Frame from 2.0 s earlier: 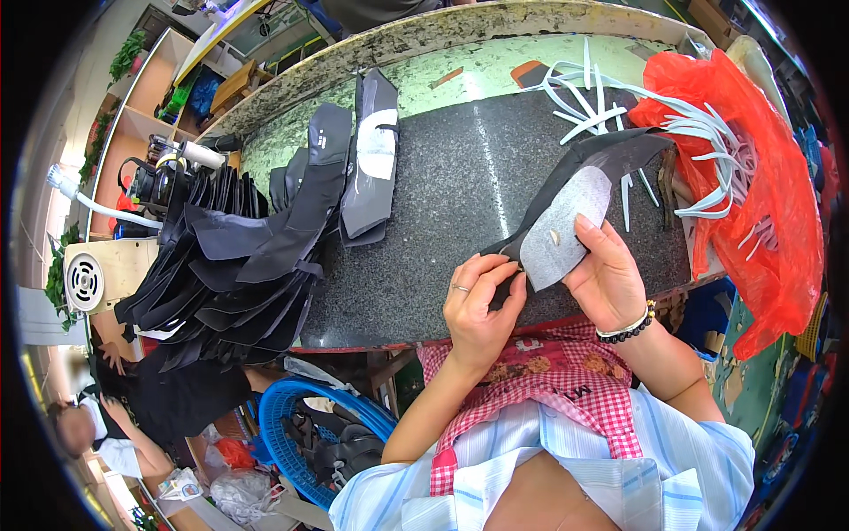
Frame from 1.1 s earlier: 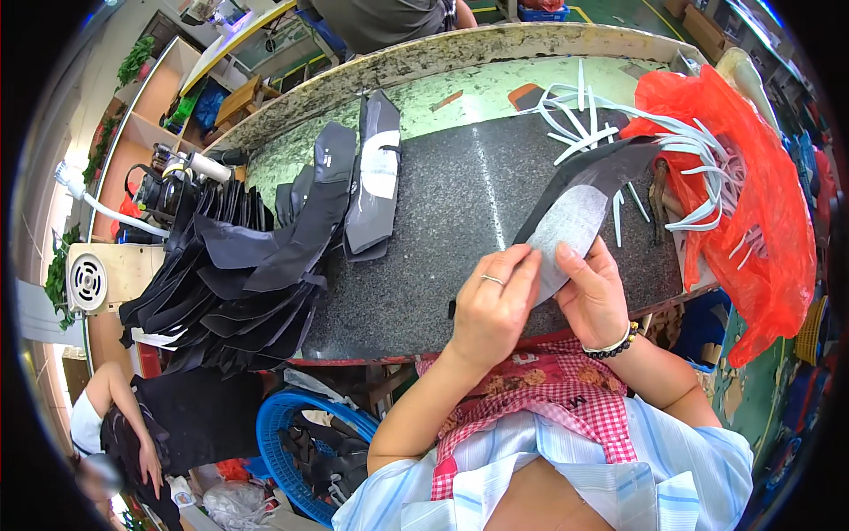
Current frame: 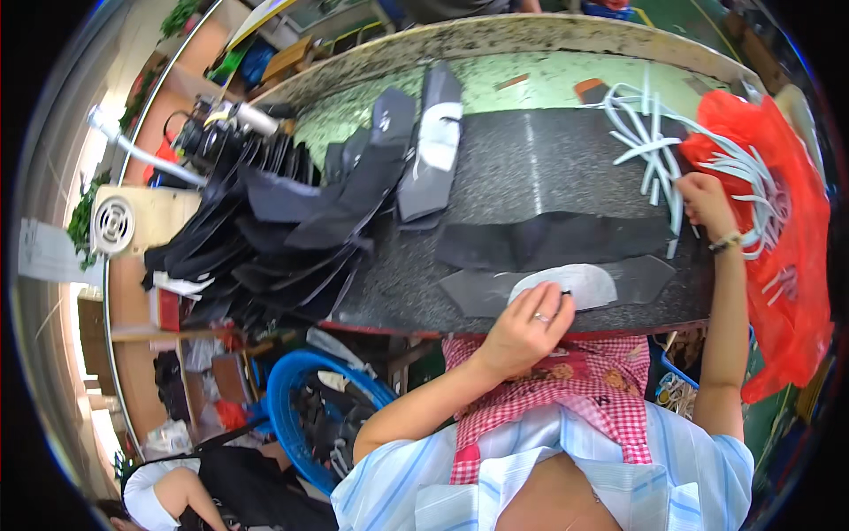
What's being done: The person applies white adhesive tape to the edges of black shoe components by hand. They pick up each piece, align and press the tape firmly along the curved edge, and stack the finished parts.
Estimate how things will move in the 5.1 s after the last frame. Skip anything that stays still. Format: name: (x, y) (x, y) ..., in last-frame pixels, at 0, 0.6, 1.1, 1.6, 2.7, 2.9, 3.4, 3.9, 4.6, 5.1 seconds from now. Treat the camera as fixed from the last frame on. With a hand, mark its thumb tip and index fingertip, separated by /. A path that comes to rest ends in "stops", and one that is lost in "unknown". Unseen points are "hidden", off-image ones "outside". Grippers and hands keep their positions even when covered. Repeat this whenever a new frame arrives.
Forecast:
black shoe upper with white lining patch: (557, 268) (545, 279) (545, 279) (545, 279) (559, 273) (553, 271) (568, 293) (577, 284) (544, 290) (542, 286)
white adhesive strip: (677, 212) (586, 307) (565, 296) (554, 295) (551, 289) (550, 286) (488, 284) (497, 279) (509, 288) (517, 286)
left hand: (556, 322)/(566, 296) (505, 311)/(503, 293) (499, 325)/(491, 309) (486, 316)/(481, 318) (557, 330)/(567, 294) (574, 294)/(577, 248) (561, 301)/(577, 278) (577, 288)/(589, 270) (510, 324)/(520, 293) (492, 332)/(489, 289)
right hand: (682, 180)/(682, 191) (587, 299)/(580, 299) (574, 300)/(576, 290) (567, 296)/(573, 285) (613, 274)/(628, 240) (627, 287)/(626, 261) (603, 301)/(607, 293) (625, 279)/(603, 258) (568, 321)/(554, 289) (532, 288)/(520, 265)

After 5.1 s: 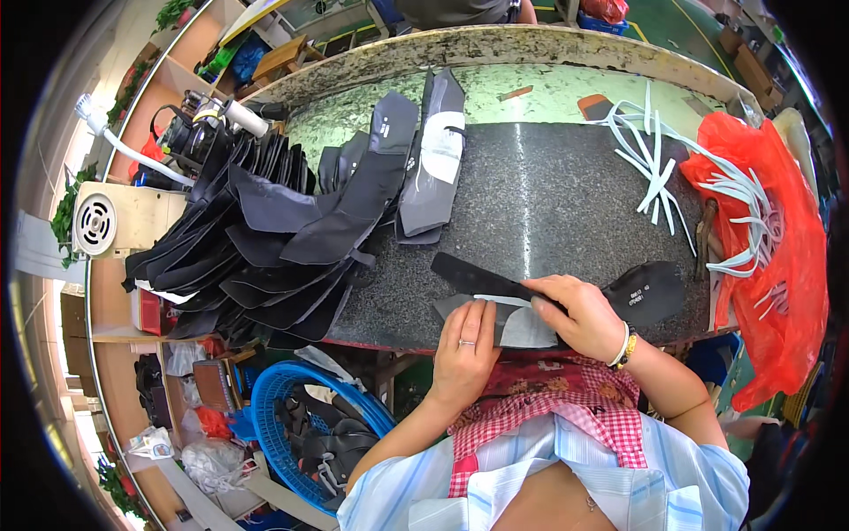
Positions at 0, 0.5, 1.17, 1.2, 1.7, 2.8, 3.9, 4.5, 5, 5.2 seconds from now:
black shoe upper with white lining patch: (550, 305) (554, 314) (554, 317) (554, 317) (554, 321) (557, 311) (369, 175) (378, 184) stops
black shoe upper with white lining patch: (435, 154) (435, 154) (435, 154) (435, 154) (435, 154) (435, 154) (435, 154) (570, 238) (567, 272) (554, 304)
white adhesive strip: hidden hidden hidden hidden hidden hidden hidden (650, 177) (664, 190) (648, 229)
left hand: (493, 348)/(493, 306) (485, 352)/(486, 315) (487, 344)/(479, 318) (486, 334)/(477, 315) (456, 300)/(438, 308) (542, 354)/(548, 330) (434, 173)/(393, 161) (548, 277)/(567, 251) (555, 315)/(570, 289) (555, 350)/(563, 326)
right hand: (539, 306)/(527, 283) (524, 338)/(511, 310) (523, 353)/(507, 322) (523, 352)/(506, 321) (508, 370)/(502, 326) (581, 369)/(562, 333) (655, 250)/(656, 228) (652, 161)/(652, 156) (676, 142)/(661, 140) (664, 210)/(637, 210)

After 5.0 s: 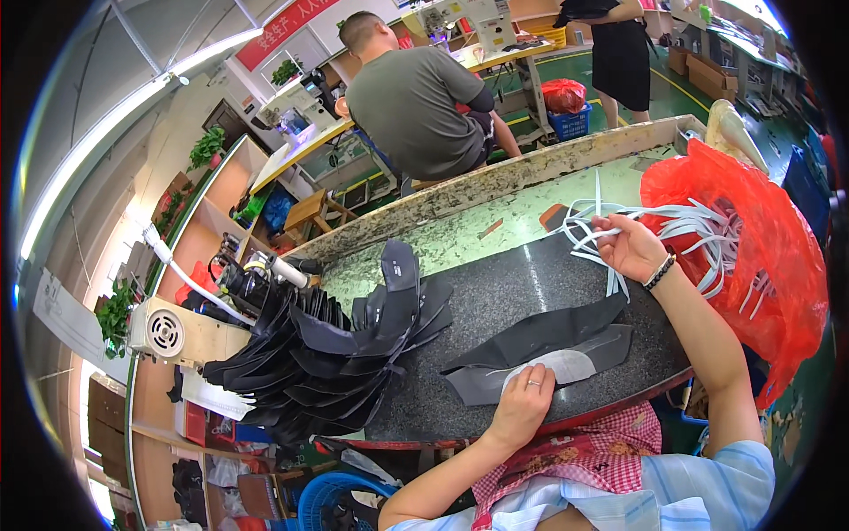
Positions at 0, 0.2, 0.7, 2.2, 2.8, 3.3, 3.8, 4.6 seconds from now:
black shoe upper with white lining patch: (544, 354) (542, 382) (541, 384) (546, 381) (544, 380) (556, 398) (548, 391) (541, 381)
white adhesive strip: (610, 259) (585, 299) (555, 396) (550, 388) (544, 384) (514, 402) (516, 395) (519, 388)
left hand: (543, 390)/(549, 367) (552, 418)/(553, 397) (490, 408)/(487, 406) (552, 422)/(560, 383) (573, 375)/(562, 355) (576, 402)/(587, 376) (577, 401)/(582, 377) (504, 428)/(498, 395)
right hand: (607, 215)/(594, 220) (592, 279)/(573, 289) (571, 389)/(571, 383) (602, 359)/(612, 336) (619, 383)/(605, 359) (632, 340)/(621, 333) (591, 409)/(574, 364) (526, 379)/(517, 371)

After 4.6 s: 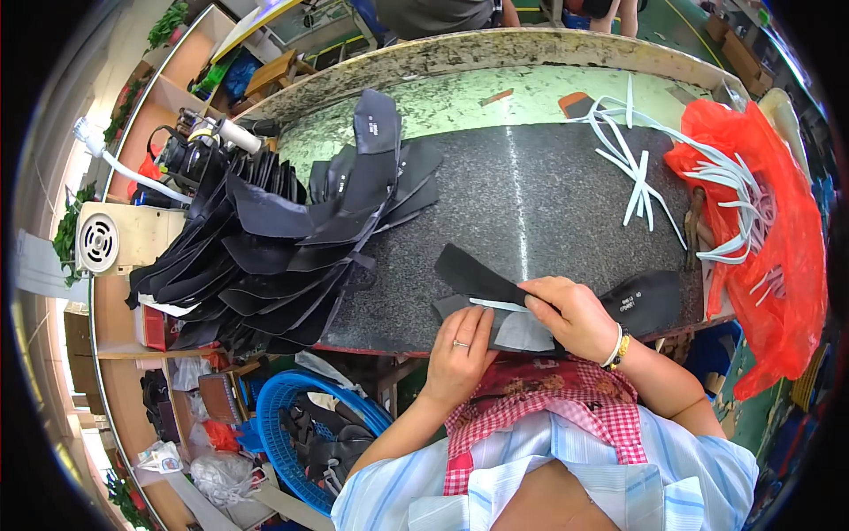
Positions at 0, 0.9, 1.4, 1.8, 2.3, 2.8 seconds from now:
black shoe upper with white lining patch: (547, 308) (553, 333) stops
left hand: (489, 351)/(491, 313) (458, 294)/(452, 291) (460, 306)/(439, 307) (454, 309)/(440, 309) (511, 364)/(515, 327) (531, 366)/(542, 349)
right hand: (533, 304)/(520, 289) (512, 368)/(504, 334) (520, 370)/(507, 335) (518, 376)/(493, 333) (565, 369)/(546, 345) (630, 357)/(616, 330)

